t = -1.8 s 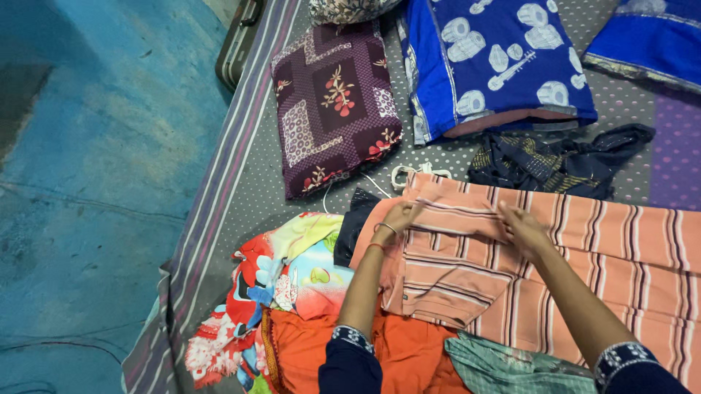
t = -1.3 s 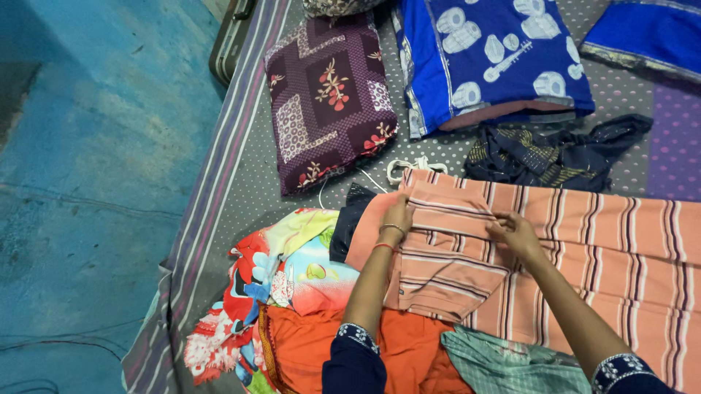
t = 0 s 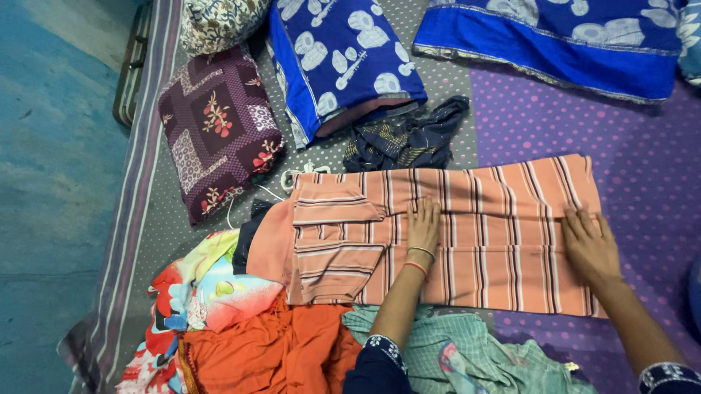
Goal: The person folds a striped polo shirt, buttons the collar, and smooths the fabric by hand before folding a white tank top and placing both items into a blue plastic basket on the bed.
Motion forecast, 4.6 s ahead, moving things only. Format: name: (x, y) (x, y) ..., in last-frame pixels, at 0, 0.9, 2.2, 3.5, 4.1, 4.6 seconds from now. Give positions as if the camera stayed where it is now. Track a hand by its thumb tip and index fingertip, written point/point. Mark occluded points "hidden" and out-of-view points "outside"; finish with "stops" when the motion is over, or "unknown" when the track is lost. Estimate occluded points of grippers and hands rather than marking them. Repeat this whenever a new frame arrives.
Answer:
peach striped polo shirt: (449, 235) (456, 236) (449, 230) (409, 239) (369, 246) (367, 242)
left hand: (433, 225)/(436, 200) (441, 221)/(446, 200) (588, 330)/(591, 280) (484, 278)/(498, 282) (390, 294)/(381, 279) (380, 278)/(375, 278)
right hand: (575, 239)/(568, 212) (488, 182)/(492, 157) (569, 200)/(586, 208) (498, 184)/(497, 174) (386, 216)/(382, 203) (366, 221)/(367, 209)

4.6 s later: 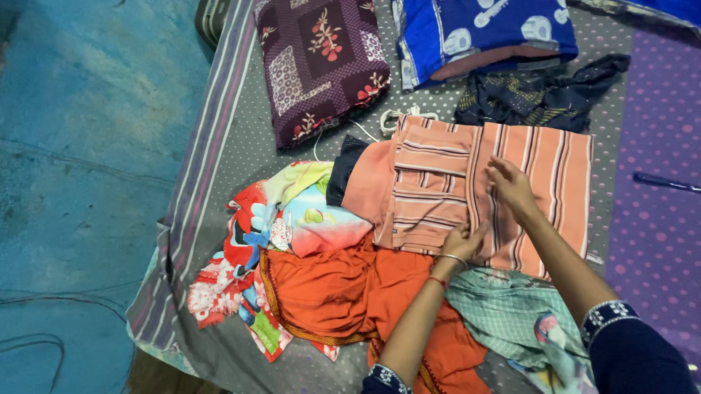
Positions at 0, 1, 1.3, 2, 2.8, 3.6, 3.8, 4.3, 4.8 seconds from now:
left hand: (488, 232)/(476, 233) (520, 211)/(519, 185) (522, 213)/(517, 182) (525, 216)/(522, 186) (518, 216)/(521, 190) (521, 218)/(516, 191) (520, 216)/(516, 190) (518, 215)/(516, 187) (515, 212)/(513, 185)
right hand: (493, 171)/(492, 160) (545, 226)/(556, 202) (530, 212)/(540, 188) (545, 217)/(556, 194) (516, 215)/(522, 193) (563, 225)/(572, 202) (562, 224)/(571, 201) (532, 191)/(536, 166) (582, 172)/(600, 155)

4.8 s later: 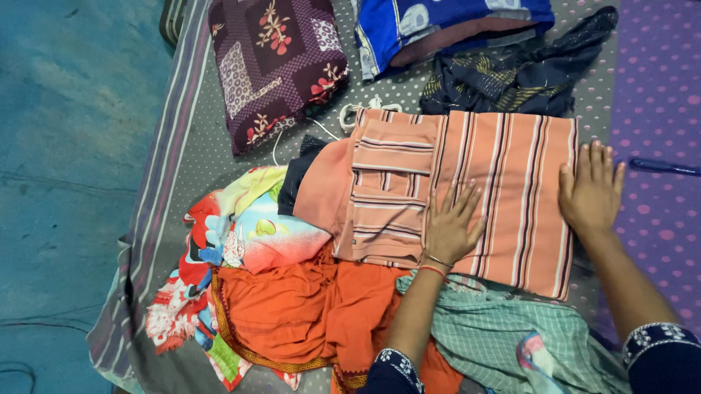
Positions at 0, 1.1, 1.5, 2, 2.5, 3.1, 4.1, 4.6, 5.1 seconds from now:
peach striped polo shirt: (449, 197) (450, 199) (455, 199) (366, 199) (371, 188) (367, 193) (335, 184) (426, 148) (451, 205)
left hand: (483, 219)/(479, 186) (540, 300)/(565, 263) (525, 300)/(535, 265) (321, 253)/(333, 237) (340, 248)/(339, 243) (329, 243)/(331, 243) (323, 250)/(325, 241) (312, 223)/(339, 215) (367, 248)/(369, 236)
right hand: (565, 166)/(588, 143) (566, 176)/(580, 176) (591, 147)/(593, 158) (349, 149)/(349, 138) (362, 263)/(348, 229) (340, 201)/(313, 185) (353, 182)/(327, 155) (518, 144)/(506, 144) (530, 205)/(531, 195)

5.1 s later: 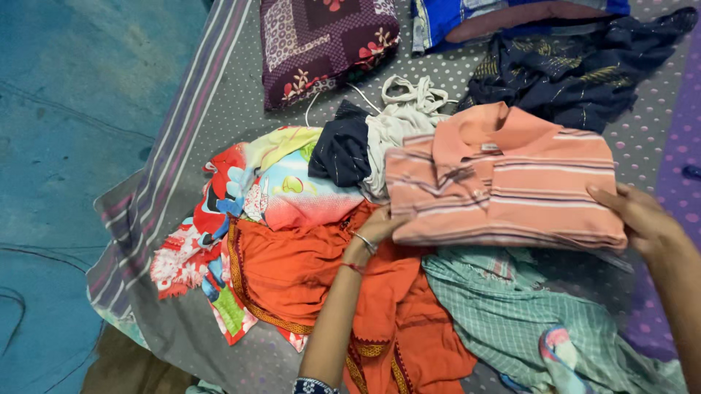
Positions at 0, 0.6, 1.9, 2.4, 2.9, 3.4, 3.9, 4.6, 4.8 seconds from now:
left hand: (412, 215)/(411, 206) (411, 158)/(403, 165) (475, 134)/(467, 112) (486, 176)/(482, 167) (491, 194)/(485, 185) (496, 214)/(488, 211) (495, 212)/(487, 208) (491, 208)/(487, 205) (493, 204)/(486, 206)
right hand: (586, 193)/(584, 186) (464, 161)/(482, 146) (562, 121)/(560, 95) (509, 173)/(514, 160) (496, 203)/(513, 182) (508, 213)/(522, 208) (511, 216)/(510, 221) (500, 214)/(498, 216) (496, 213)/(503, 215)

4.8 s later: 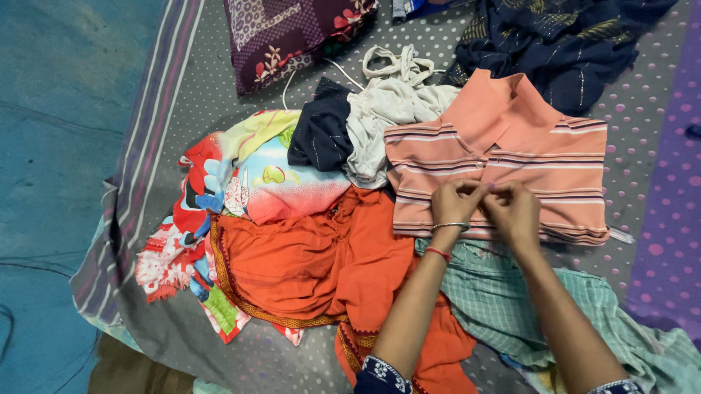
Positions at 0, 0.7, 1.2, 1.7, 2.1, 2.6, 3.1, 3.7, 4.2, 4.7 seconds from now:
left hand: (482, 183)/(475, 185) (474, 188)/(465, 182) (473, 193)/(459, 179) (473, 194)/(459, 181) (470, 190)/(455, 182) (474, 187)/(460, 178) (480, 184)/(469, 162) (476, 172)/(474, 162) stops
right hand: (485, 193)/(492, 193) (483, 195)/(487, 191) (484, 202)/(485, 191) (484, 201)/(486, 191) (483, 202)/(486, 192) (485, 185)/(484, 186) (490, 171)/(505, 160) (481, 176)/(492, 161) (487, 164)/(496, 156) (489, 166)/(502, 165)

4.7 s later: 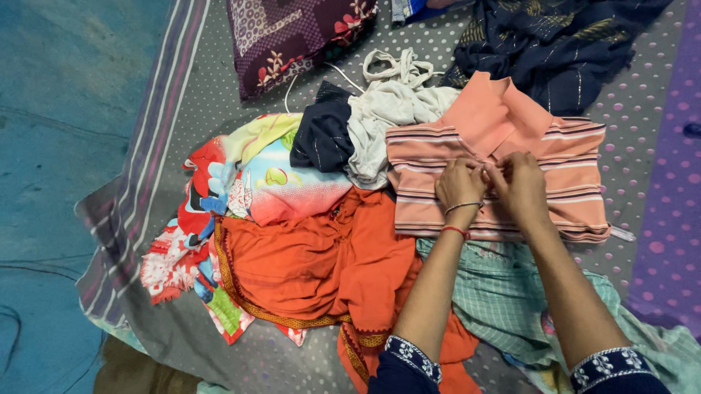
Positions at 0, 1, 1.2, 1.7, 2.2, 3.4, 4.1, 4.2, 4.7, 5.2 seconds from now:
left hand: (481, 168)/(476, 167) (479, 171)/(477, 169) (478, 171)/(477, 169) (485, 167)/(480, 167) (482, 165)/(479, 165) (477, 163)/(474, 154) (479, 162)/(462, 153) (480, 159)/(461, 154) (466, 152)/(463, 123) (481, 115)/(499, 86)
right hand: (491, 167)/(504, 165) (515, 178)/(515, 171) (512, 183)/(508, 186) (493, 170)/(496, 168) (499, 167)/(489, 170) (486, 172)/(493, 167) (488, 174)/(495, 165) (487, 171)/(493, 164) (517, 152)/(517, 150) (520, 113)/(509, 90)

